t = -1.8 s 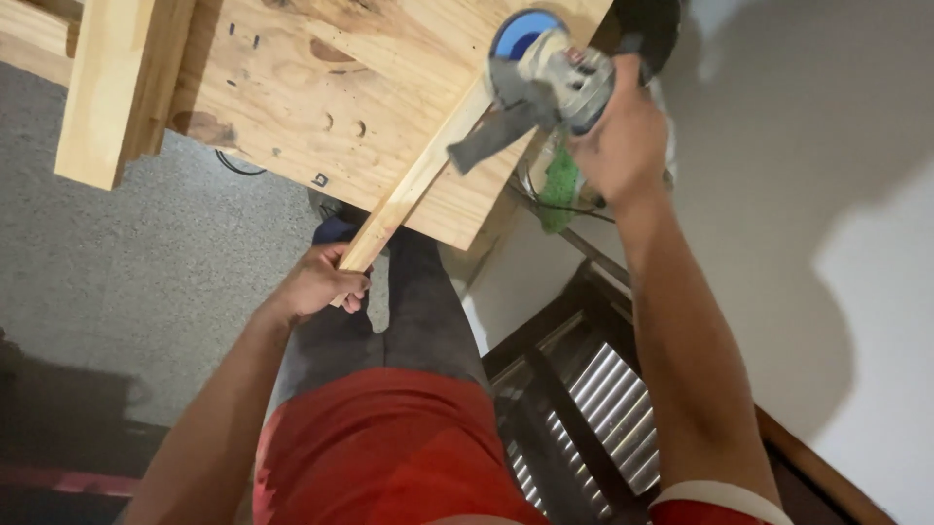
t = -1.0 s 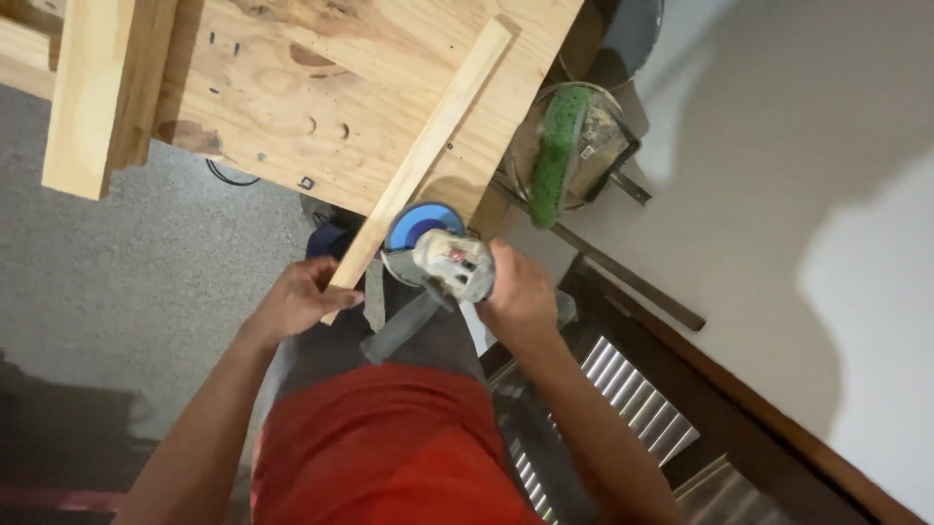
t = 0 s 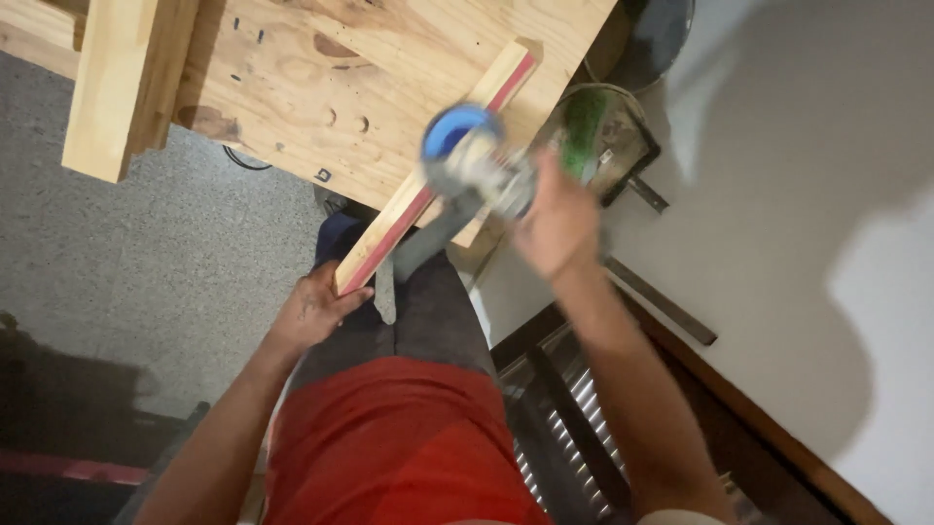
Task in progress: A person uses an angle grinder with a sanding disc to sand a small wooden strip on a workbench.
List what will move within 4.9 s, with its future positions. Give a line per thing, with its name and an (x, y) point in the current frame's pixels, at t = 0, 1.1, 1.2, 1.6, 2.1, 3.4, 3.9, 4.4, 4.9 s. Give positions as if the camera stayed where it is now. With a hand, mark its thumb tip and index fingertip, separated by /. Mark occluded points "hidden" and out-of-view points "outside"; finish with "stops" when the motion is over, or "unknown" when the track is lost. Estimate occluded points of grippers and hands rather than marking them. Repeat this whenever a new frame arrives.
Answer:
angle grinder with blue disc: (489, 171) (476, 194) (520, 135) (542, 109) (527, 128) (567, 280) (587, 298) (574, 258) (460, 226)
small wooden strip: (428, 175) (433, 180) (435, 170) (431, 177) (437, 173) (472, 124) (467, 115) (434, 140) (427, 149)
left hand: (368, 293)/(350, 288) (355, 303)/(355, 297) (355, 305)/(355, 298) (358, 306)/(355, 298) (359, 310)/(360, 304) (434, 267)/(417, 266) (470, 120)/(471, 113) (416, 209)/(378, 192) (386, 272)/(375, 276)
right hand: (513, 209)/(530, 165) (497, 221)/(515, 176) (528, 190)/(559, 132) (545, 167)/(581, 113) (532, 185)/(567, 130) (556, 316)/(602, 292) (569, 326)/(608, 307) (567, 295)/(603, 262) (462, 265)/(501, 221)

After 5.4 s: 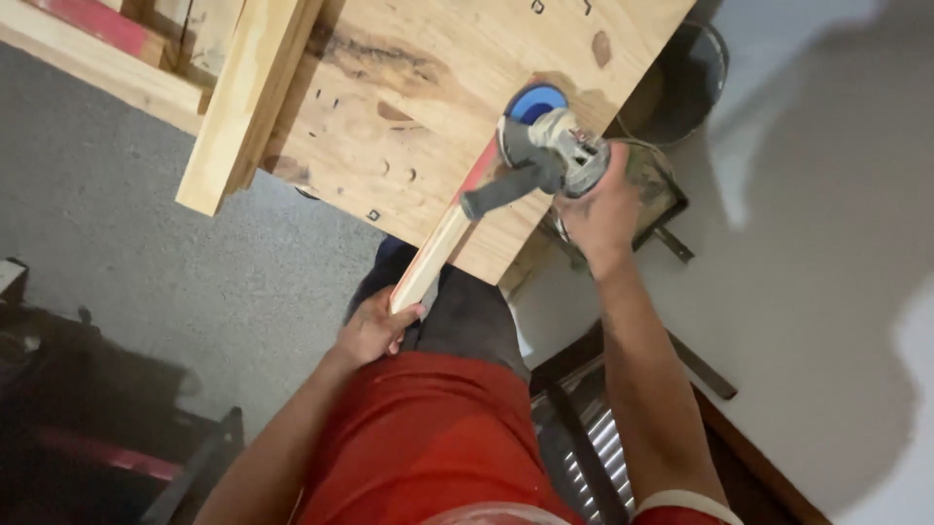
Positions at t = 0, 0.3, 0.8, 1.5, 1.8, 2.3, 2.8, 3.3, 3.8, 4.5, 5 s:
angle grinder with blue disc: (563, 147) (480, 261) (496, 255) (566, 129) (570, 133) (470, 276) (504, 236) (516, 228) (513, 223) (519, 228) (577, 155)
small wooden strip: (460, 214) (467, 198) (474, 193) (471, 206) (471, 208) (475, 204) (484, 199) (480, 205) stops
left hand: (420, 312)/(413, 312) (422, 313)/(415, 313) (424, 312)/(417, 311) (433, 321)/(424, 321) (435, 322)/(424, 323) (417, 317)/(403, 315) (414, 315)/(397, 312) (404, 307)/(390, 307) stops
right hand: (553, 202)/(598, 156) (500, 276)/(520, 241) (507, 281)/(530, 231) (564, 181)/(599, 128) (569, 184)/(603, 127) (486, 293)/(509, 259) (522, 262)/(543, 226) (539, 255)/(553, 219) (531, 248)/(552, 206) (550, 265)/(564, 218) (586, 211)/(614, 158)

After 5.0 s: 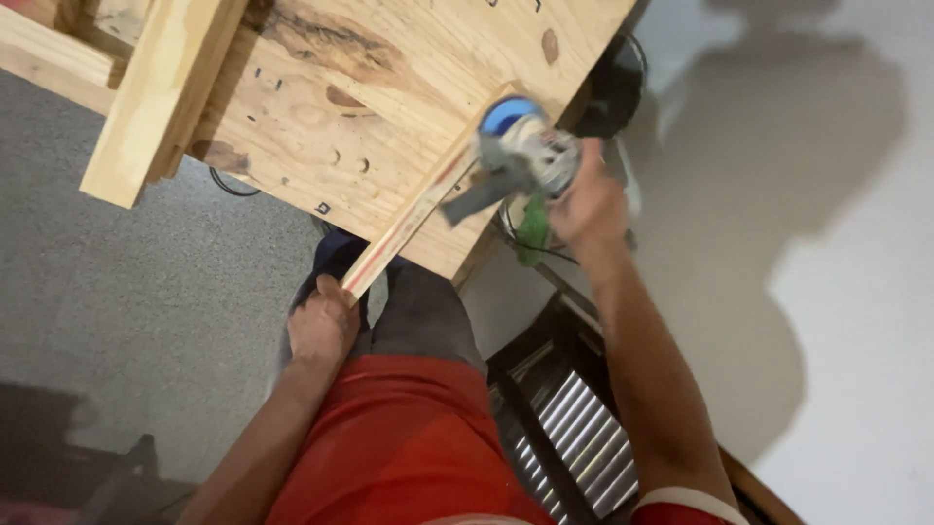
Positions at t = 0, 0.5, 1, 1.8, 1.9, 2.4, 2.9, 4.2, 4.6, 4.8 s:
angle grinder with blue disc: (537, 152) (518, 181) (519, 185) (523, 147) (533, 141) (506, 192) (443, 246) (475, 221) (499, 206) (537, 158)
right hand: (544, 205)/(572, 156) (530, 222)/(556, 175) (534, 221)/(559, 176) (535, 197)/(563, 139) (536, 199)/(565, 142) (528, 232)/(555, 183) (484, 270)/(487, 223) (506, 243)/(519, 212) (522, 232)/(538, 194) (550, 215)/(571, 165)

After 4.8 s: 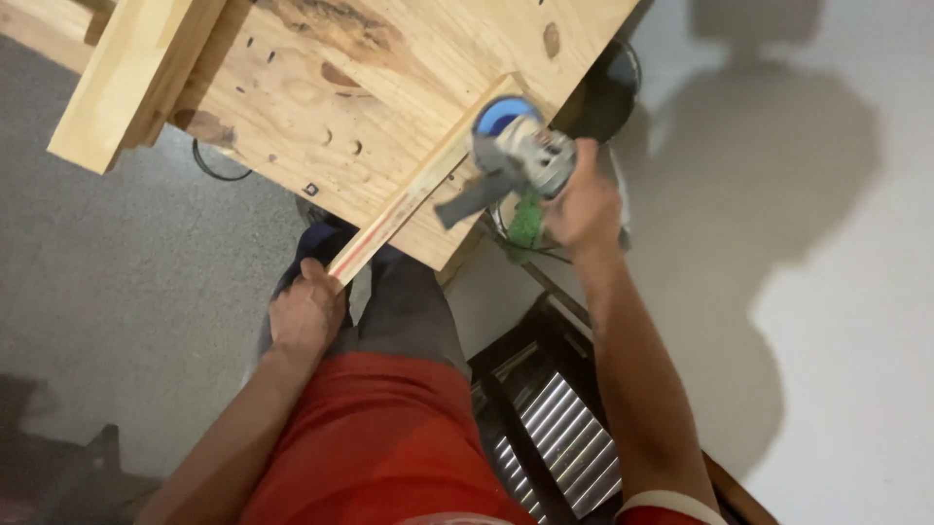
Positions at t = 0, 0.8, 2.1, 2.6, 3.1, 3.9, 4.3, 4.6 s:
angle grinder with blue disc: (533, 149) (543, 124) (432, 246) (485, 194) (505, 164) (464, 229) (485, 195) (431, 273)
small wooden strip: (423, 182) (425, 182) (413, 199) (415, 199) (411, 197) (421, 201) (425, 194) (436, 186)
left hand: (340, 292)/(317, 286) (340, 291)/(322, 285) (326, 312)/(312, 282) (329, 309)/(315, 283) (331, 312)/(329, 294) (356, 320)/(348, 311) (366, 318)/(353, 308) (372, 315)/(361, 302)
right hand: (544, 208)/(567, 158) (539, 182)/(568, 133) (457, 277)/(470, 236) (486, 238)/(512, 198) (512, 217)/(548, 171) (495, 260)/(510, 214) (495, 238)/(517, 197) (460, 299)/(469, 257)

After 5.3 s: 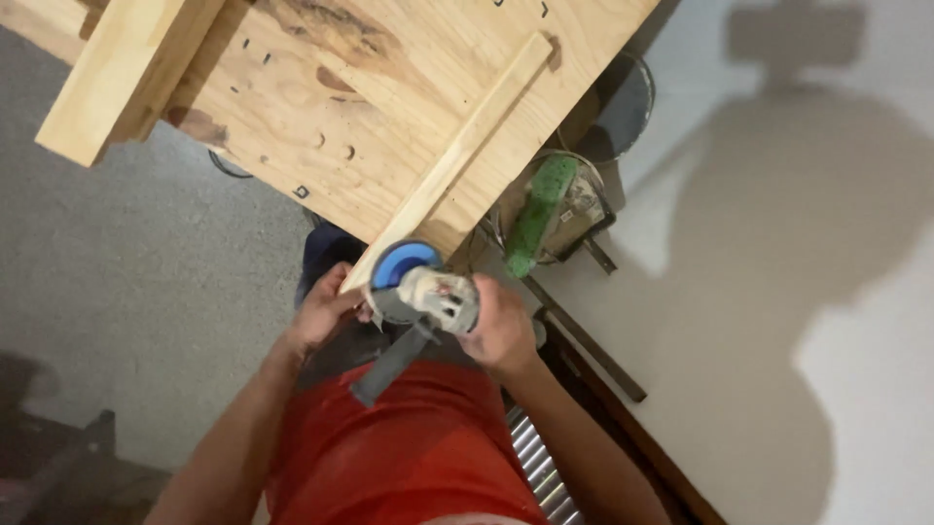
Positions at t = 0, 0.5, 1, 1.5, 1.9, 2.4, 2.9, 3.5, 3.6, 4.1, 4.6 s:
angle grinder with blue disc: (435, 296) (594, 286) (571, 276) (448, 245) (440, 182) (438, 189) (471, 113) (465, 129) (426, 214) (490, 97) (445, 251)
small wooden strip: (447, 166) (453, 164) (388, 143) (391, 152) (393, 162) (392, 164) (397, 169) (401, 168) (404, 165) (402, 180) (400, 187)
left hand: (368, 287)/(364, 281) (425, 147)/(492, 136) (350, 199)/(332, 165) (356, 295)/(328, 277) (351, 299)/(344, 298) (354, 308)/(349, 308) (359, 315)/(357, 311) (367, 312)/(365, 308) (367, 309)/(366, 308) (372, 319)/(372, 305) (368, 342)/(372, 317)
right hand: (451, 314)/(478, 274) (565, 309)/(608, 291) (546, 310)/(589, 291) (454, 288)/(489, 234) (453, 224)/(482, 168) (466, 218)/(480, 161) (493, 173)/(515, 110) (487, 187)/(504, 125) (458, 245)/(465, 196) (504, 162)/(531, 90) (474, 288)/(486, 237)

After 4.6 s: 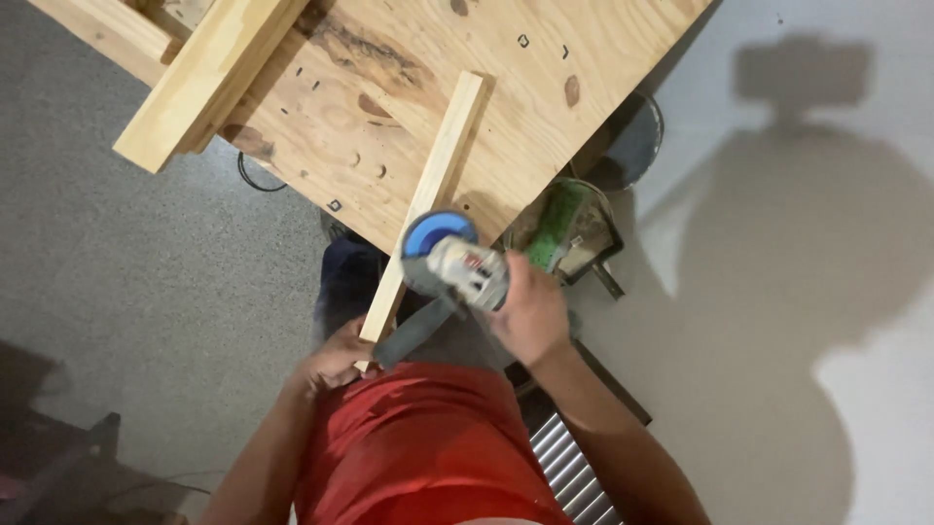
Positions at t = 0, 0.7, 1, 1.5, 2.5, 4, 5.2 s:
angle grinder with blue disc: (466, 268) (446, 264) (508, 133) (428, 291) (454, 244) (583, 102) (559, 274)
small wooden strip: (425, 209) (420, 207) (415, 217) (423, 203) (427, 200) (449, 192) (429, 180)
left hand: (388, 354)/(392, 330) (376, 349)/(375, 329) (377, 348)/(379, 329) (386, 350)/(391, 323) (384, 332)/(380, 321) (388, 299)/(396, 312) (365, 287)/(394, 313)
right hand: (491, 305)/(505, 257) (478, 290)/(483, 245) (512, 192)/(544, 135) (471, 316)/(466, 269) (487, 277)/(492, 226) (574, 163)/(624, 103) (538, 308)/(549, 281)

